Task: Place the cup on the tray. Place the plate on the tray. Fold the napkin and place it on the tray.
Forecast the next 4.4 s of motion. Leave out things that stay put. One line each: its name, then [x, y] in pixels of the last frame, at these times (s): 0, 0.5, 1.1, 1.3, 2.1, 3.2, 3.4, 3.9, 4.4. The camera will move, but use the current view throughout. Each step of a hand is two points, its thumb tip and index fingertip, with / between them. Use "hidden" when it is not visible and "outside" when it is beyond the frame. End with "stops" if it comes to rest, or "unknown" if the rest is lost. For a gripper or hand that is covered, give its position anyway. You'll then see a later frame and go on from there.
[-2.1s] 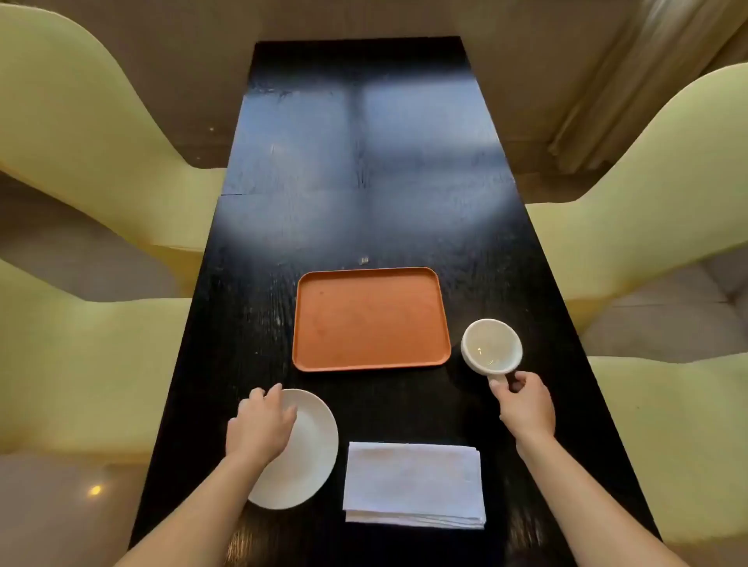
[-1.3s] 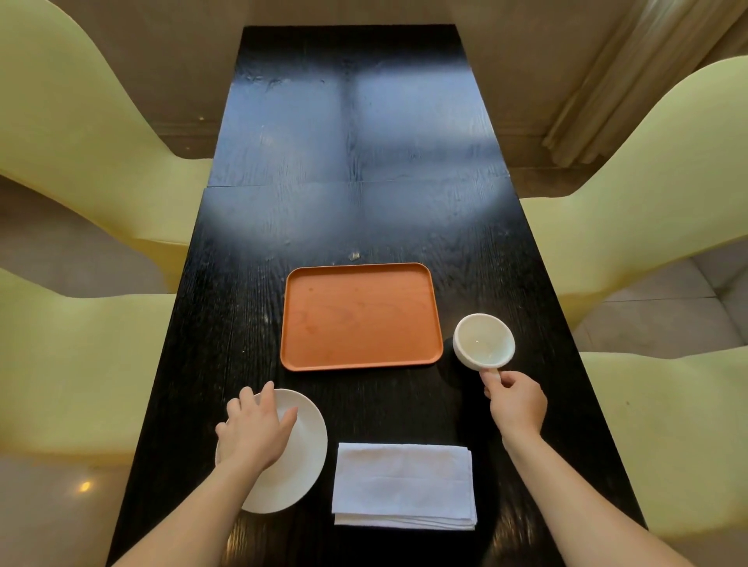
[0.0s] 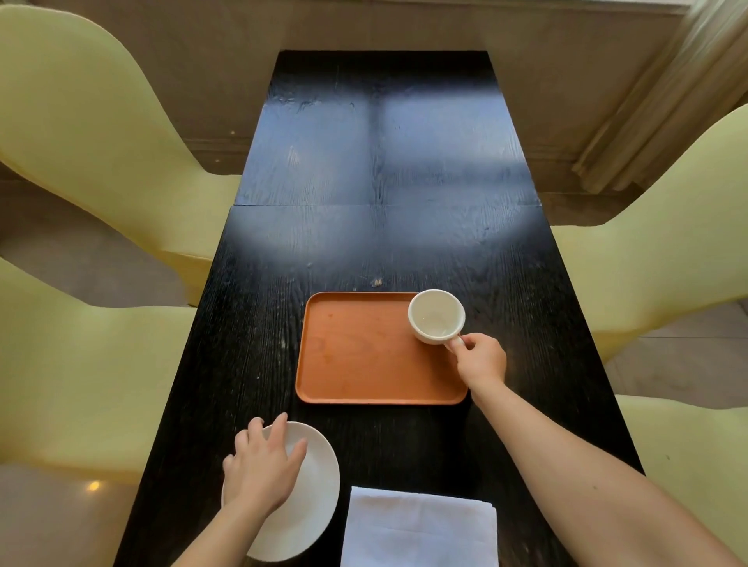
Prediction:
white plate: [288, 491] [288, 491] [284, 489] [284, 489] [337, 366] [344, 336] stops
left hand: [299, 435]/[278, 409] [291, 433]/[273, 409] [253, 457]/[241, 431] [250, 456]/[241, 430] [266, 440]/[241, 412] [279, 445]/[242, 414] [278, 445]/[242, 414] [315, 478]/[297, 439] [365, 503]/[359, 485]
right hand: [452, 337]/[450, 349] [450, 359]/[455, 354] [328, 452]/[335, 444] [332, 450]/[332, 456] [386, 373]/[381, 373] [381, 371]/[386, 366] [382, 390]/[379, 383] [445, 487]/[449, 460] [454, 526]/[457, 504]

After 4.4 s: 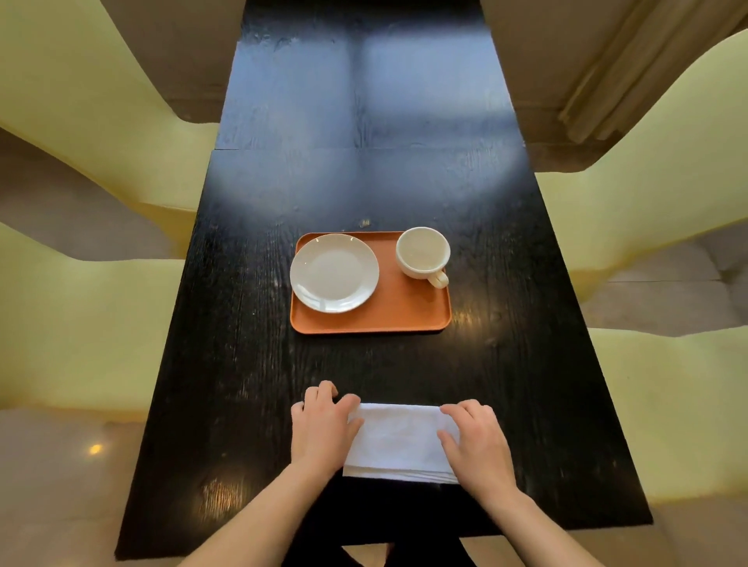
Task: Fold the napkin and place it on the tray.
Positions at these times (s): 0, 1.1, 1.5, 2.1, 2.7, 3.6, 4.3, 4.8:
white cloth napkin: [401, 442] [410, 442] [427, 442] [437, 443] [442, 444] [440, 445] [444, 426] [428, 395]
left hand: [360, 415]/[355, 402] [360, 412]/[362, 406] [403, 407]/[404, 402] [410, 421]/[408, 403] [431, 453]/[430, 415] [430, 447]/[406, 424] [418, 433]/[427, 410] [412, 391]/[408, 377]
right hand: [440, 429]/[442, 412] [421, 433]/[419, 407] [431, 428]/[422, 415] [459, 438]/[462, 445] [476, 430]/[478, 431] [462, 433]/[474, 429] [474, 396]/[463, 406] [442, 387]/[448, 374]

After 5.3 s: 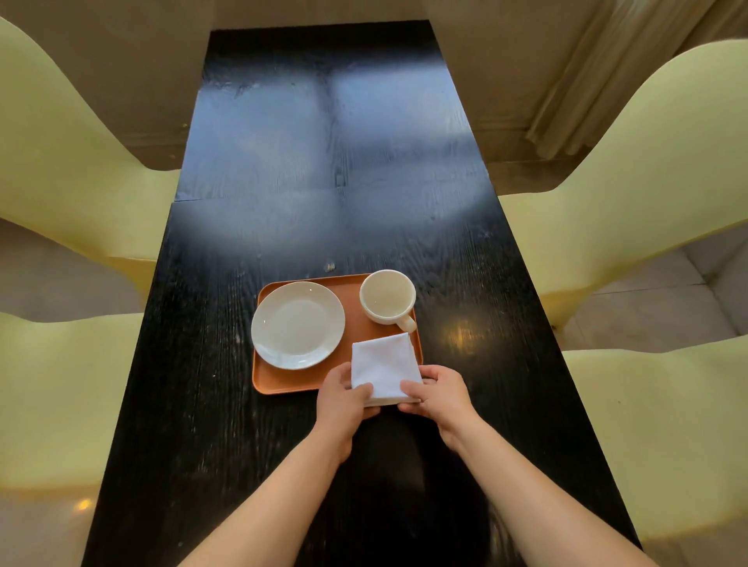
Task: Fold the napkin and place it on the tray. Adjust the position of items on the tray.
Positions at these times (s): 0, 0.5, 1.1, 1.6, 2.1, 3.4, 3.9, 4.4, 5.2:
white cup: [388, 297] [388, 297] [388, 297] [388, 296] [390, 282] stops
left hand: [368, 384]/[356, 362] [330, 378]/[330, 362] [242, 377]/[222, 355] stops
right hand: [400, 379]/[408, 367] [406, 368]/[413, 361] [400, 313]/[412, 311] [403, 315]/[406, 329] [399, 304]/[397, 318] [337, 311]/[345, 323] [342, 300]/[344, 304] [346, 298]/[346, 302] [342, 296]/[341, 300]

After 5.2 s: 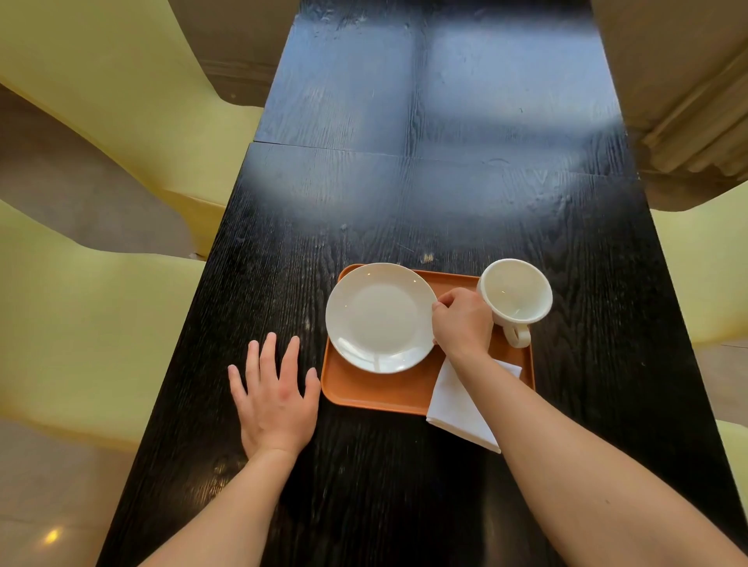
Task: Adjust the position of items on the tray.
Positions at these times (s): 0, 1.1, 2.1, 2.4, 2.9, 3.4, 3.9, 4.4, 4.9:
white cloth napkin: [463, 407] [463, 407] [463, 407] [471, 393] [475, 398] [490, 389] [479, 376] stops
right hand: [441, 299]/[438, 303] [441, 309]/[439, 305] [472, 424]/[484, 387] [453, 432]/[461, 385] [489, 388]/[505, 370] [513, 376]/[518, 393] [510, 376]/[511, 384] [511, 395]/[520, 386] [470, 384]/[471, 355]

